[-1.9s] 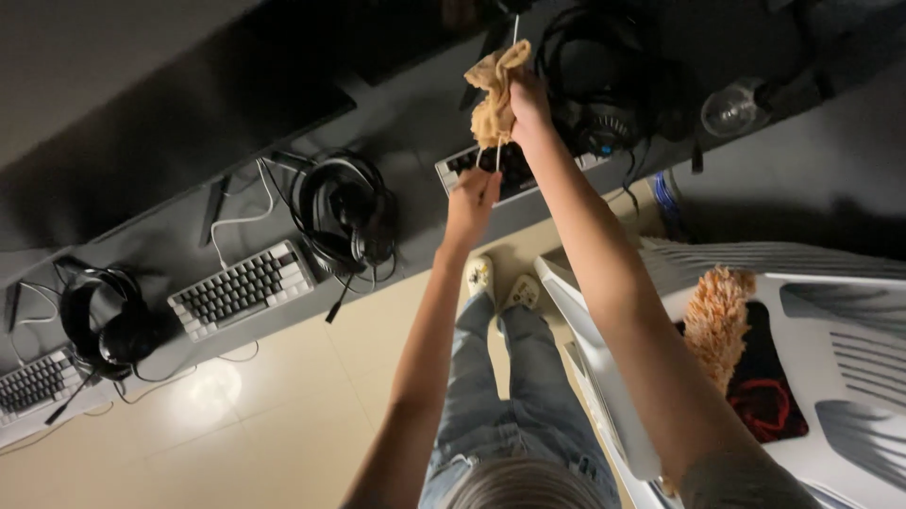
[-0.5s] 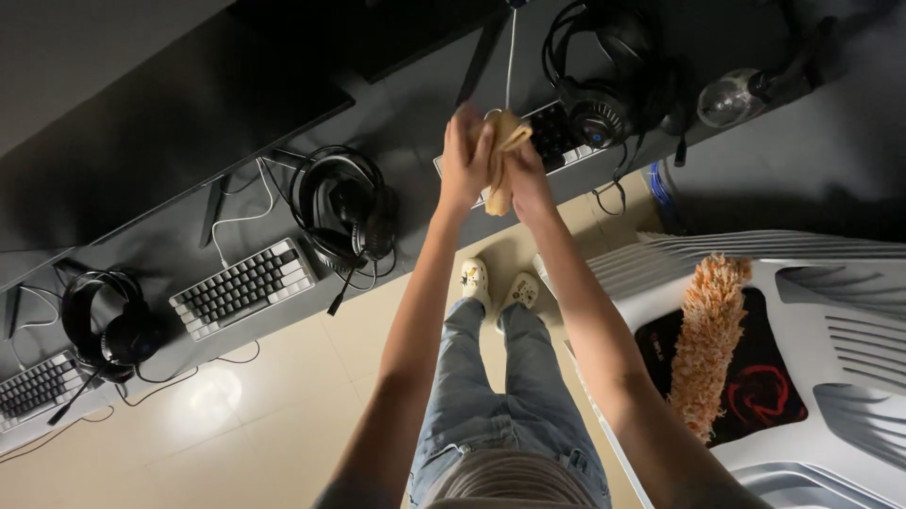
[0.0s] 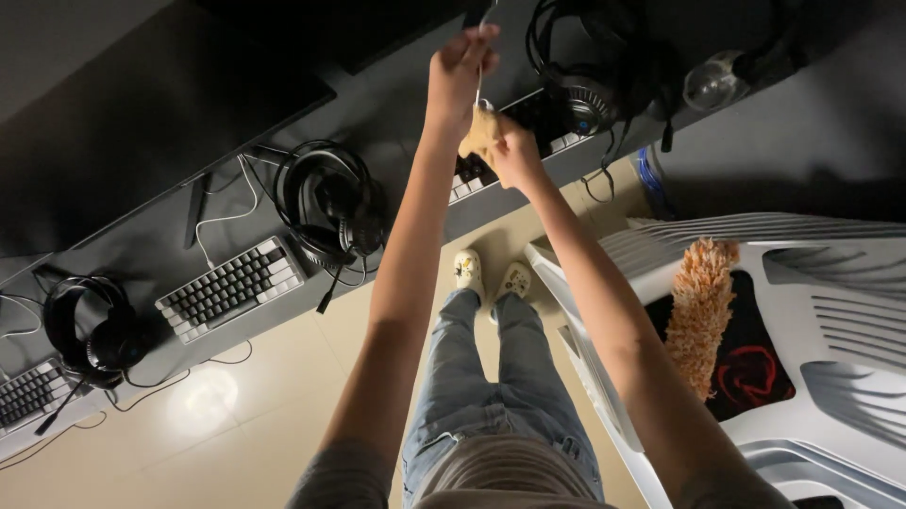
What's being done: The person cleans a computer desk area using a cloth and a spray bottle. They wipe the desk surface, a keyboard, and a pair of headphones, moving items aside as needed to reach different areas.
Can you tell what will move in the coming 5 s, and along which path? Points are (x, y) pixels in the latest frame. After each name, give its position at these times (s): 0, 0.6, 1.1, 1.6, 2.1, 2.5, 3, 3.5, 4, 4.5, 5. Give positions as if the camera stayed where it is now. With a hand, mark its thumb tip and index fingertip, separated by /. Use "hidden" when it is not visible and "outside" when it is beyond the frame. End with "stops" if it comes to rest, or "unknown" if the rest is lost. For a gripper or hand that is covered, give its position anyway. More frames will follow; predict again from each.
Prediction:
tan cleaning cloth: (481, 134) (473, 102) (514, 125) (678, 167) (671, 153) (697, 160) (728, 145) (716, 173) (556, 149) (489, 79) (496, 34)
black headset with blue light: (592, 71) (592, 71) (592, 71) (592, 71) (620, 50) (660, 23) (666, 24) (655, 16) stops
white keyboard cable: (481, 64) (462, 38) (399, 77) (399, 77) (399, 77) (399, 77) (399, 77) (399, 77) (465, 110) (503, 140) (509, 115)
left hand: (482, 39)/(492, 31) (461, 62)/(458, 57) (458, 134)/(411, 108) (634, 144)/(592, 73) (651, 127)/(615, 65) (700, 72)/(658, 21) (684, 69)/(648, 11) (575, 104)/(575, 78) (463, 102)/(447, 87) (509, 160)/(506, 164) (509, 155)/(504, 158)
right hand: (485, 132)/(483, 114) (480, 95)/(476, 74) (527, 131)/(532, 107) (710, 161)/(710, 147) (704, 137)/(702, 112) (726, 149)/(731, 127) (766, 128)/(765, 120) (739, 165)/(732, 147) (598, 138)/(566, 125) (496, 56)/(489, 48) outside

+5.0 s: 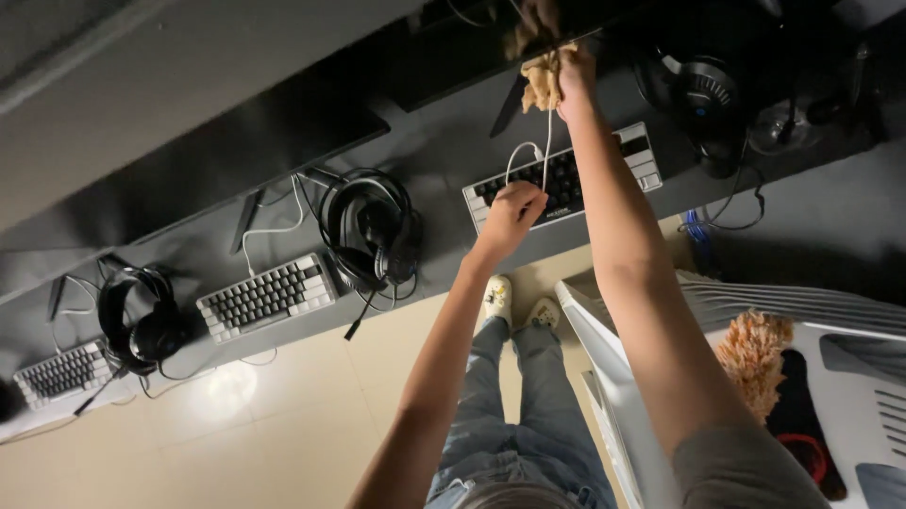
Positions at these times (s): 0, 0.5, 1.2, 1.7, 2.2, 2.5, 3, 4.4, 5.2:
tan cleaning cloth: (544, 79) (523, 151) (531, 178) (512, 150) (526, 138) (564, 124) (525, 200) (491, 191) (523, 179)
white keyboard cable: (546, 158) (539, 95) (546, 88) (509, 89) (482, 92) (431, 117) stops
left hand: (541, 199)/(536, 200) (505, 183)/(494, 165) (536, 115)/(543, 106) (502, 110)/(499, 103) (473, 111)/(477, 99) (467, 159)/(441, 142) (452, 206)/(457, 186) (462, 216)/(440, 195) (502, 212)/(464, 184)
right hand: (559, 41)/(552, 43) (532, 134)/(521, 126) (528, 181)/(533, 168) (522, 141)/(514, 124) (533, 129)/(534, 111) (583, 125)/(577, 119) (507, 237)/(514, 194) (460, 204)/(453, 164) (483, 173)/(491, 132)

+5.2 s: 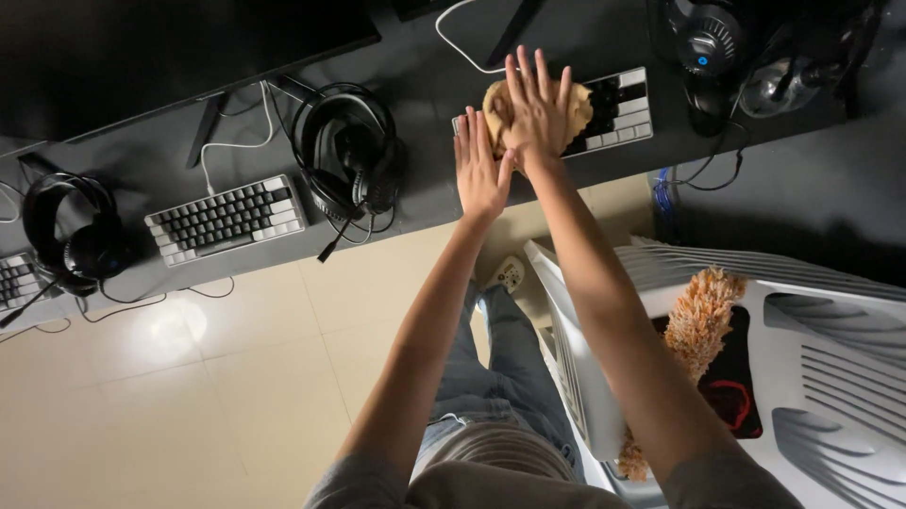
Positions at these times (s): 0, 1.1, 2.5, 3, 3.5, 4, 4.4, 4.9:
tan cleaning cloth: (538, 115) (613, 111) (620, 95) (615, 81) (544, 131) (512, 156) (552, 189) (648, 235)
left hand: (512, 149)/(475, 113) (519, 153)/(484, 115) (522, 156)/(482, 113) (522, 156)/(481, 113) (487, 148)/(474, 115) (461, 157)/(446, 118) (512, 158)/(490, 116) (598, 167)/(606, 91)
right hand: (495, 103)/(511, 56) (595, 119)/(608, 74) (601, 110)/(633, 79) (603, 79)/(630, 50) (520, 110)/(527, 88) (486, 166)/(480, 140) (513, 201)/(507, 186) (685, 244)/(666, 214)

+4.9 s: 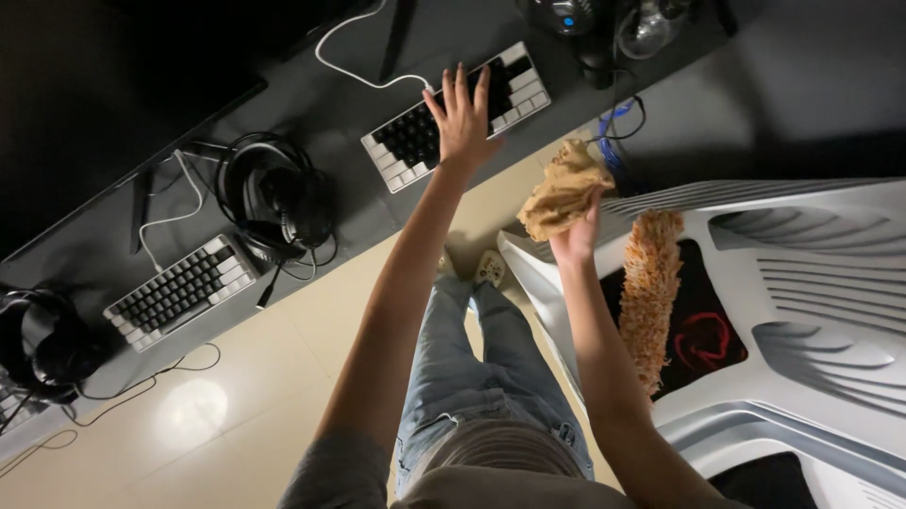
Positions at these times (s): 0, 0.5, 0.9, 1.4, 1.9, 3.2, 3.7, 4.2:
tan cleaning cloth: (565, 191) (569, 195) (539, 135) (473, 70) (480, 155) (454, 129) (473, 179) (460, 120)
black and white keyboard: (456, 117) (462, 130) (473, 139) (470, 150) (420, 164) (429, 158) (442, 160) (443, 149)
left hand: (502, 141)/(480, 67) (496, 160)/(486, 74) (497, 187)/(464, 97) (497, 199)/(437, 103) (444, 218)/(368, 104) (456, 198)/(399, 108) (475, 192)/(417, 108) (476, 186)/(412, 101)
right hand: (599, 190)/(576, 167) (606, 195)/(582, 172) (542, 123)/(531, 79) (488, 58)/(462, 73) (498, 134)/(477, 124) (474, 117)/(452, 107) (479, 186)/(478, 146) (475, 115)/(447, 80)

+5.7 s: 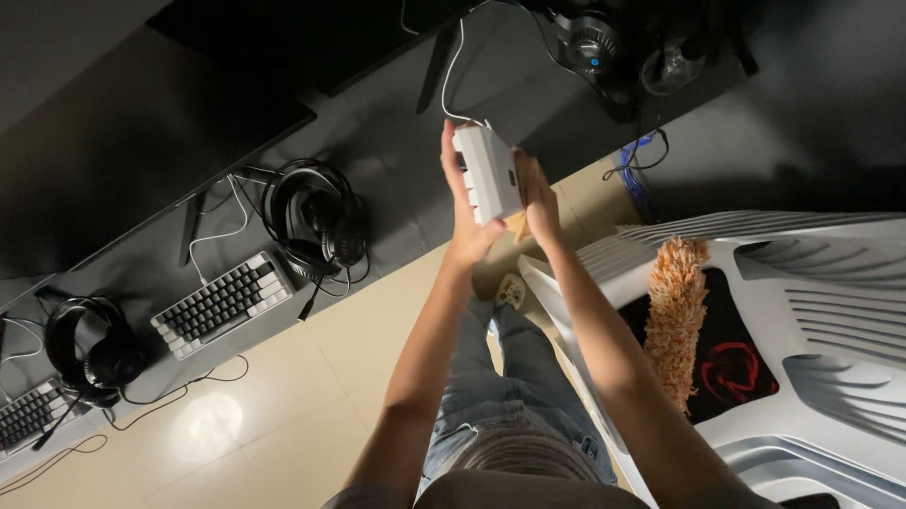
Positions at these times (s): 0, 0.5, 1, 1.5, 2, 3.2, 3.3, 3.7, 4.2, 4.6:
tan cleaning cloth: (520, 198) (519, 173) (538, 216) (527, 237) (562, 221) (601, 231) (609, 232) (623, 241) (624, 259) (656, 220)
black and white keyboard: (484, 173) (486, 161) (505, 153) (482, 158) (469, 175) (483, 184) stops
black cable: hidden hidden hidden hidden hidden (532, 30) (532, 30) (552, 35) (567, 47) (539, 80)
left hand: (505, 226)/(446, 130) (531, 212)/(474, 132) (546, 214)/(496, 134) (523, 177)/(494, 99) (524, 191)/(492, 120) (542, 64)/(540, 65) (540, 58)/(540, 57) (563, 59)/(562, 70) (585, 62)/(574, 62) (538, 113)/(539, 116)
right hand: (535, 167)/(520, 155) (531, 163)/(512, 150) (552, 166)/(524, 179) (541, 195)/(511, 213) (594, 183)/(555, 184) (634, 207)/(608, 182) (642, 206)/(617, 181) (658, 222)/(634, 193) (659, 247)/(639, 217) (699, 204)/(671, 161)

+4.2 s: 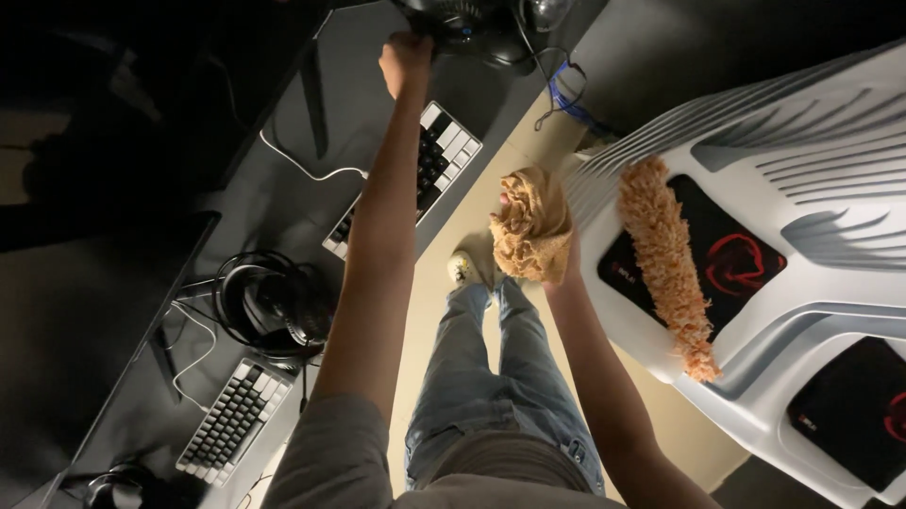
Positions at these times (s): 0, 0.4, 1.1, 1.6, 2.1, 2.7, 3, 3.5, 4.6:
tan cleaning cloth: (532, 223) (525, 191) (342, 91) (330, 69) (333, 73) (345, 58) (353, 62) (342, 76) (361, 69)
black cable: (401, 28) (379, 84) (373, 123) (368, 94) (383, 99) (368, 94) (368, 91) (379, 98) (392, 102)
left hand: (424, 36)/(416, 40) (394, 116)/(397, 117) (380, 126)/(387, 131) (382, 106)/(386, 107) (406, 118)/(414, 116) (389, 117)/(397, 109) (388, 116)/(396, 108) (396, 117)/(404, 110) (402, 128)/(412, 122)
right hand: (559, 198)/(528, 178) (556, 160)/(513, 128) (320, 78)/(332, 68) (297, 26)/(307, 19) (302, 39)/(308, 52) (337, 6)/(315, 32) (373, 15)/(339, 31) (358, 21)/(335, 37) (337, 30)/(336, 40)

